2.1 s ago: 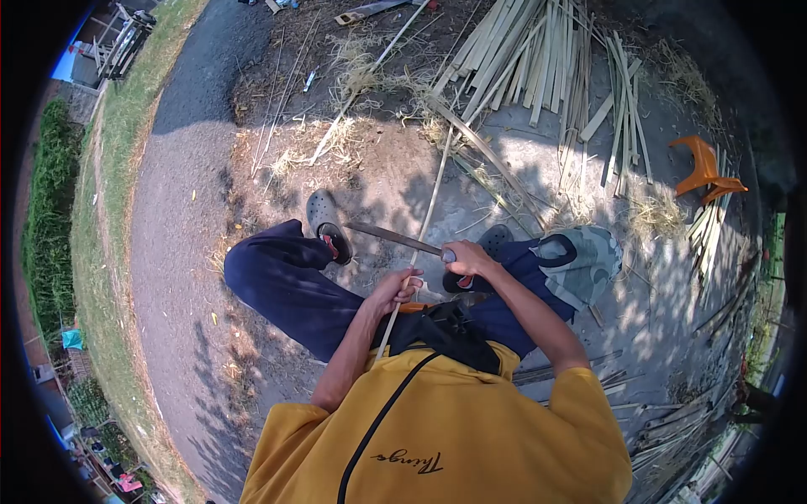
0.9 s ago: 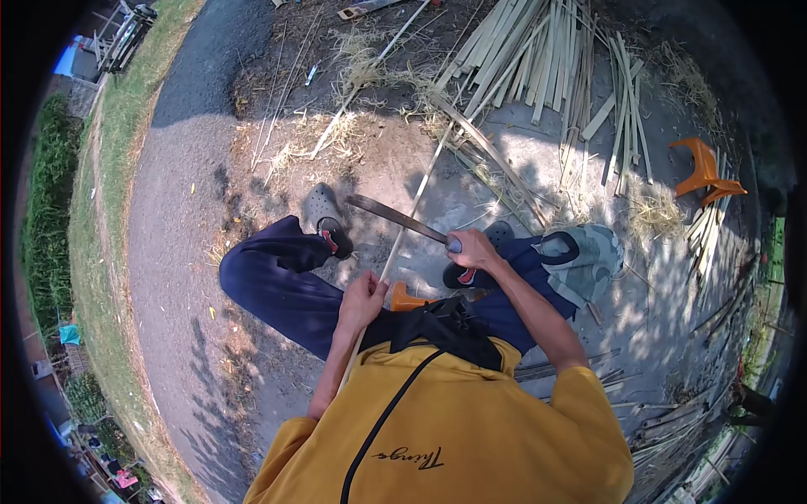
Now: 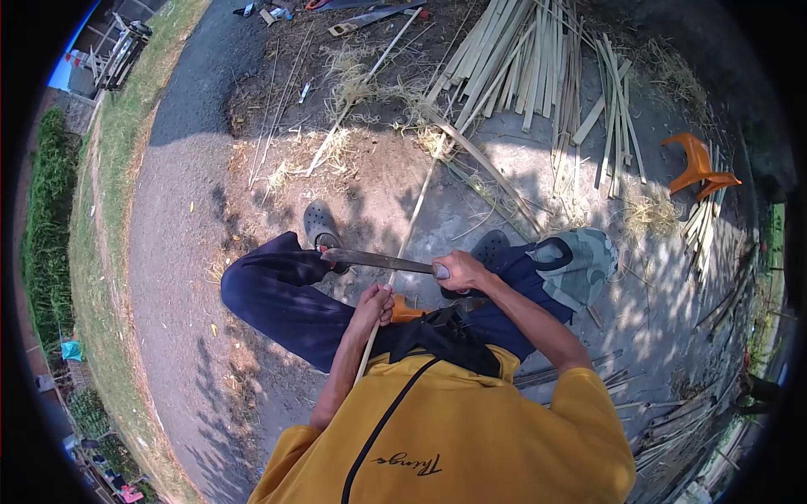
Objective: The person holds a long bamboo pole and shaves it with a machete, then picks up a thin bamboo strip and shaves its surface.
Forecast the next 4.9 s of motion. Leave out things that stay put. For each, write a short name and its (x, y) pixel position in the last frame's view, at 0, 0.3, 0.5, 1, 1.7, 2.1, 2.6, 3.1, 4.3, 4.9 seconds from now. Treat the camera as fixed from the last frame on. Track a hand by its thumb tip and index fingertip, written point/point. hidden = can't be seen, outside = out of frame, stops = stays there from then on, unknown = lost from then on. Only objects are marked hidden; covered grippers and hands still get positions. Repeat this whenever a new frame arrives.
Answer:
machete with wooden handle: (393, 263) (396, 256) (404, 249) (399, 257) (395, 257) (417, 216) (430, 206) (431, 211) (412, 230) (416, 185)
long thin bamboo strip: (406, 239) (407, 237) (405, 236) (403, 237) (402, 238) (404, 236) (411, 238) (413, 239) (341, 260) (182, 156)
left hand: (388, 282)/(391, 290) (388, 283)/(389, 290) (389, 284)/(388, 291) (388, 282)/(386, 289) (390, 282)/(387, 287) (391, 282)/(388, 287) (392, 287)/(396, 291) (404, 299)/(401, 293) (231, 307)/(289, 309) (55, 132)/(111, 79)
right hand: (441, 277)/(440, 270) (442, 275)/(439, 268) (443, 272)/(441, 265) (440, 272)/(442, 265) (434, 276)/(435, 270) (443, 245)/(447, 242) (442, 246)/(449, 244) (451, 246)/(461, 233) (436, 263)/(446, 256) (442, 262)/(449, 263)

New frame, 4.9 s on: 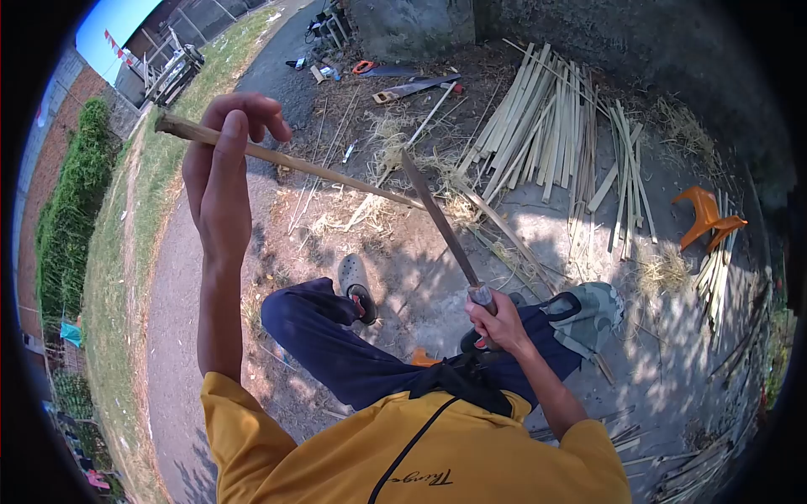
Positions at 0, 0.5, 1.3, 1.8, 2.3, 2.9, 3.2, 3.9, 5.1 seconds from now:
machete with wooden handle: (450, 238) (430, 212) (433, 229) (435, 219) (467, 270) (477, 268) (473, 266) (420, 233) (412, 247)
long thin bamboo strip: (322, 173) (385, 119) (370, 137) (375, 140) (362, 149) (314, 197) (310, 192) (311, 171) (310, 186)
left hand: (231, 113)/(267, 101) outside outside/(337, 8) outside/(309, 17) outside/(308, 14) (352, 188)/(333, 168) (365, 214)/(368, 192) (332, 156)/(359, 187) (321, 166)/(346, 195)
right hand: (467, 302)/(473, 305) (433, 306)/(438, 303) (442, 280)/(446, 277) (451, 270)/(455, 266) (471, 298)/(475, 299) (478, 296)/(482, 297) (477, 295)/(480, 297) (436, 282)/(441, 279) (423, 285)/(429, 284)

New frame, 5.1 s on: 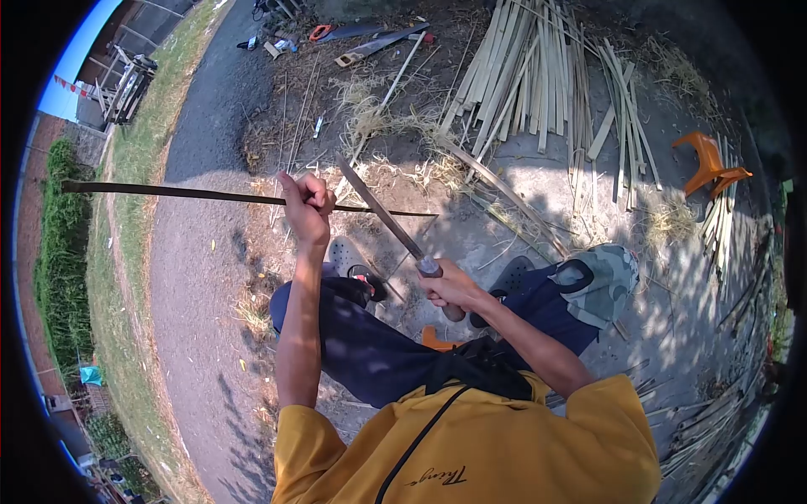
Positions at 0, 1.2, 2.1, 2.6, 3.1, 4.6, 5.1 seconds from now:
left hand: (275, 172)/(314, 200) (276, 176)/(313, 203) (287, 167)/(316, 200) (291, 162)/(320, 188) (276, 166)/(313, 194) (268, 170)/(298, 198) (269, 168)/(299, 196)
right hand: (422, 280)/(429, 279) (432, 276)/(438, 278) (429, 277)/(435, 277) (421, 288)/(423, 284) (421, 282)/(441, 280) (419, 253)/(427, 270) (419, 256)/(429, 270)

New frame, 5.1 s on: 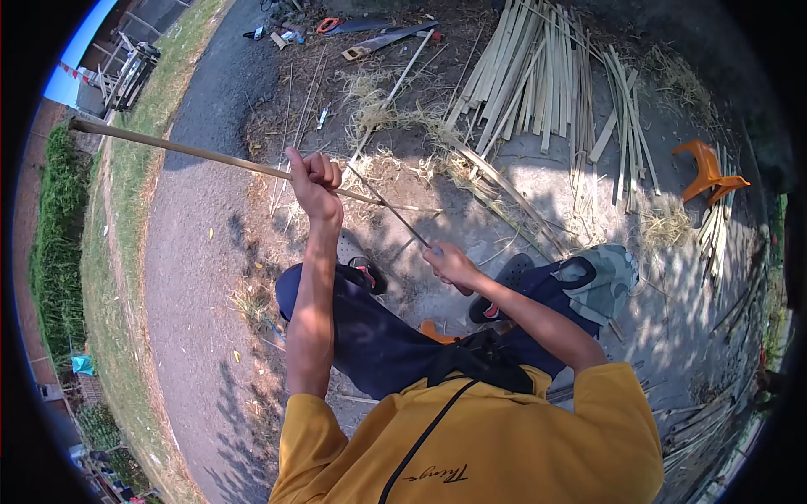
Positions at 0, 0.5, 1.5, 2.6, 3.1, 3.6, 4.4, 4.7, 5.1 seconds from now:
machete with wooden handle: (409, 228) (424, 225) (425, 225) (437, 230) (413, 220) (411, 214) (424, 222) (442, 226) (439, 229)
long thin bamboo strip: (275, 173) (278, 165) (275, 175) (281, 174) (280, 155) (283, 154) (276, 146) (277, 155) (274, 154)
left hand: (283, 148)/(311, 178) (302, 140)/(321, 176) (321, 153)/(316, 183) (327, 156)/(317, 184) (336, 146)/(326, 173) (339, 144)/(328, 171) (337, 142)/(327, 172) (332, 146)/(324, 175) (330, 144)/(323, 173)
right hand: (426, 246)/(435, 260) (427, 249)/(439, 254) (437, 260)/(441, 259) (447, 258)/(451, 261) (430, 262)/(437, 260) (427, 260)/(432, 254) (439, 258)/(446, 258) (454, 252)/(459, 253) (447, 257)/(452, 258)

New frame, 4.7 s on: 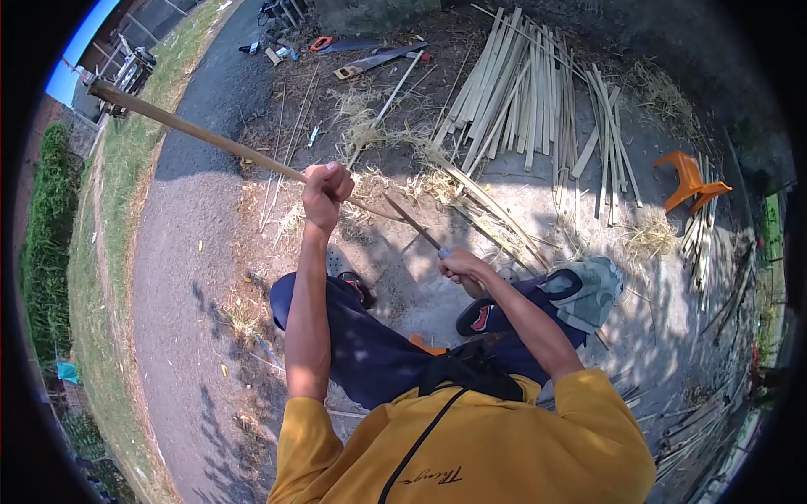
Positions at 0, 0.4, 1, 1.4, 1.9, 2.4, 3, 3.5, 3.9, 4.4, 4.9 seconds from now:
machete with wooden handle: (430, 241) (427, 244) (419, 242) (439, 246) (418, 241) (399, 229) (401, 230) (418, 235) (433, 247) (423, 246) (452, 258)
long thin bamboo strip: (277, 166) (275, 165) (277, 155) (275, 157) (276, 158) (277, 158) (281, 154) (280, 154) (281, 164) (281, 177) (298, 196)
left hand: (330, 160)/(322, 187) (328, 158)/(320, 185) (314, 140)/(326, 178) (293, 151)/(326, 181) (282, 160)/(316, 183) (273, 161)/(315, 179) (276, 155)/(315, 174) (271, 153)/(314, 172) (265, 161)/(306, 178) (255, 172)/(299, 188) (253, 183)/(295, 193)
right hand: (441, 266)/(446, 267) (435, 272)/(440, 272) (428, 276)/(433, 273) (442, 270)/(447, 269) (427, 274)/(434, 272) (413, 269)/(419, 269) (412, 275)/(416, 272) (426, 269)/(431, 267) (438, 271)/(442, 272) (434, 276)/(440, 276) (455, 275)/(456, 278)

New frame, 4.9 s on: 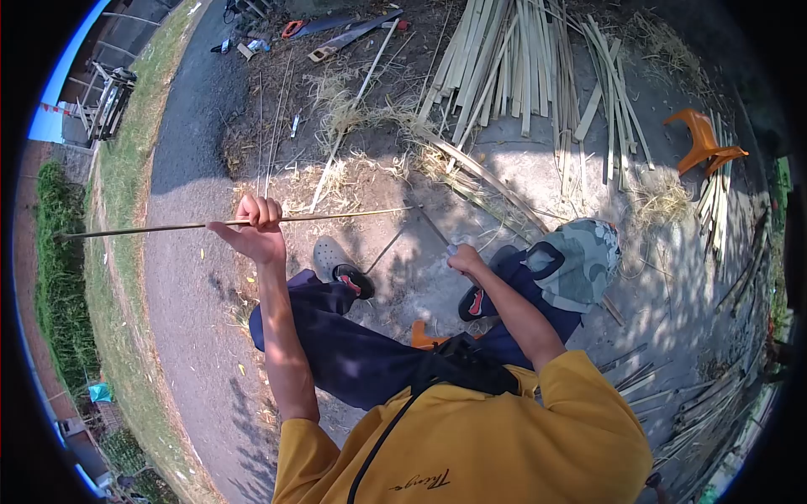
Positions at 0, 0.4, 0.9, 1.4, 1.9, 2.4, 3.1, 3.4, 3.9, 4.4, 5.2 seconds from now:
machete with wooden handle: (446, 242) (449, 235) (447, 234) (452, 235) (447, 233) (413, 269) (414, 268) (417, 260) (399, 264) (398, 275) (399, 279)
long thin bamboo strip: (252, 222) (264, 238) (320, 344) (356, 370) (372, 347) (401, 333) (406, 336) (408, 335) (401, 331) (380, 354) (376, 353)
left hand: (205, 221)/(250, 219) (275, 229)/(276, 227) (318, 331)/(341, 358) (399, 290)/(378, 278) (389, 293)/(388, 303) (409, 294)/(419, 301) (415, 295)/(420, 307) (416, 298)/(421, 309) (406, 296)/(411, 307) (396, 316)/(399, 325) (397, 318)/(398, 322)
right hand: (450, 260)/(452, 262) (461, 255)/(464, 247) (460, 256)/(468, 241) (461, 253)/(468, 247) (452, 247)/(465, 245) (429, 273)/(442, 272) (429, 272)/(444, 268) (431, 260)/(447, 260) (418, 268)/(433, 265) (422, 287)/(437, 288) (421, 287)/(437, 291)

